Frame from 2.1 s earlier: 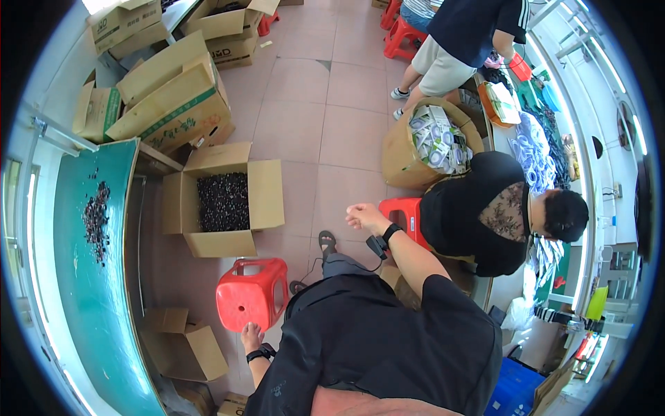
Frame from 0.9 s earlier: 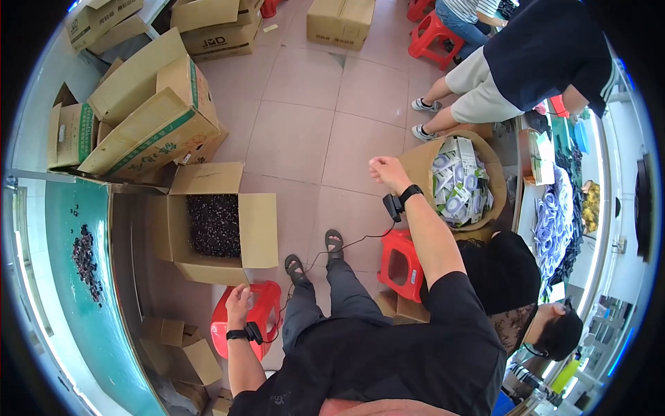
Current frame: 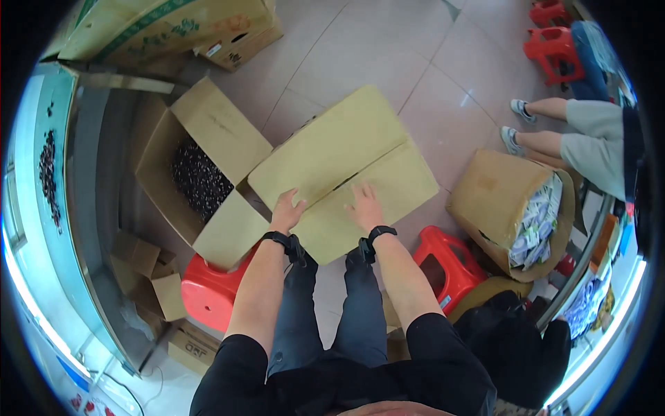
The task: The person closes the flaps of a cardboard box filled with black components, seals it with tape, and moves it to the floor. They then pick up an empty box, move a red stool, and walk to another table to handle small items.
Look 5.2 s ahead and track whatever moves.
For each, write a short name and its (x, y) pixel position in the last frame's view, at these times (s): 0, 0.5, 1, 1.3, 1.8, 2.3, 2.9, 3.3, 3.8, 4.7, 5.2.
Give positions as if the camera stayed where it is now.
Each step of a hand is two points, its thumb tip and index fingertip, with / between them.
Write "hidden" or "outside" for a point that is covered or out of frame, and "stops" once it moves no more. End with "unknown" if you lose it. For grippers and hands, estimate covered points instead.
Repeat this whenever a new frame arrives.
closed taped cardboard box: (343, 173) (338, 178) (358, 204) (353, 229) (321, 293) (301, 326) (275, 350) (271, 352) (279, 338) (236, 329) (223, 320)
left hand: (304, 202)/(294, 190) (284, 194)/(267, 175) (306, 226)/(286, 210) (316, 253)/(297, 244) (297, 297)/(280, 288) (282, 320)/(268, 310) (259, 336)/(246, 324) (265, 348)/(251, 343) (286, 361)/(283, 356) (240, 349)/(229, 348) (254, 364)/(245, 361)
right hand: (351, 206)/(360, 186) (365, 213)/(375, 190) (381, 248)/(405, 238) (385, 265)/(410, 256) (357, 307)/(378, 301) (335, 332)/(354, 329) (304, 355)/(321, 355) (312, 349)/(320, 344) (325, 332)/(335, 325) (268, 353)/(271, 347) (272, 360)/(275, 351)

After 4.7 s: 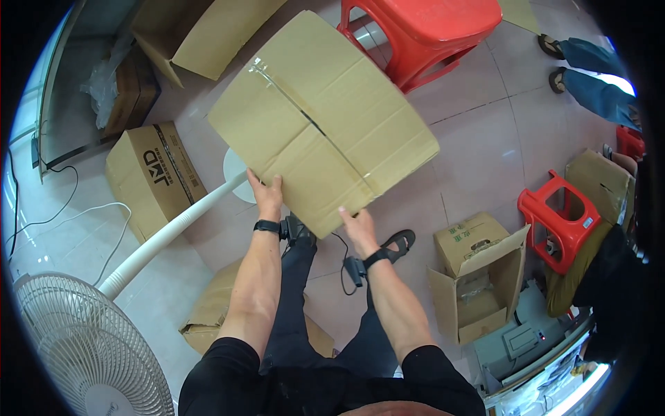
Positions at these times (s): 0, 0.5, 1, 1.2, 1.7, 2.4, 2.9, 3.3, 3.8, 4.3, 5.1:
closed taped cardboard box: (321, 123) (295, 103) (295, 103) (295, 103) (295, 103) (295, 103) (282, 108) (290, 110) stops
tall red plastic stool: (421, 33) (421, 33) (421, 33) (485, 73) (468, 33) outside stops
left hand: (277, 178)/(249, 169) (284, 228)/(258, 216) (281, 239)/(259, 231) (286, 233)/(261, 223) (337, 233)/(305, 224) (319, 186)/(300, 189) (340, 154)/(323, 158) (346, 206)/(341, 202) (359, 268)/(349, 261) (361, 293)/(363, 287) (395, 295)/(399, 289)
right hand: (341, 211)/(347, 204) (387, 212)/(393, 198) (512, 152)/(515, 156) (518, 124)/(522, 131) (507, 79)/(513, 76) (495, 55)/(506, 37) (453, 217)/(453, 202) (532, 235)/(530, 223) (590, 239)/(582, 241) (614, 165)/(597, 154) (588, 66)/(569, 58)

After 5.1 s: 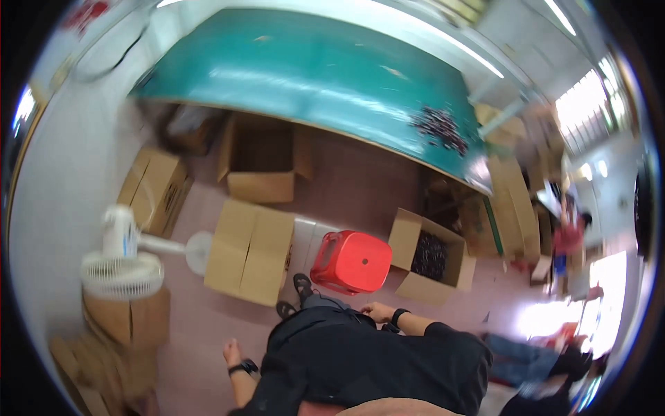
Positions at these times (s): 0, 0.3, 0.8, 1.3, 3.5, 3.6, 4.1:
left hand: (234, 337)/(236, 339) (227, 351)/(226, 353) outside outside unknown
right hand: (365, 315)/(360, 310) (352, 284)/(350, 280) (299, 268)/(299, 267) (267, 327)/(266, 323) (241, 367)/(238, 360) stops

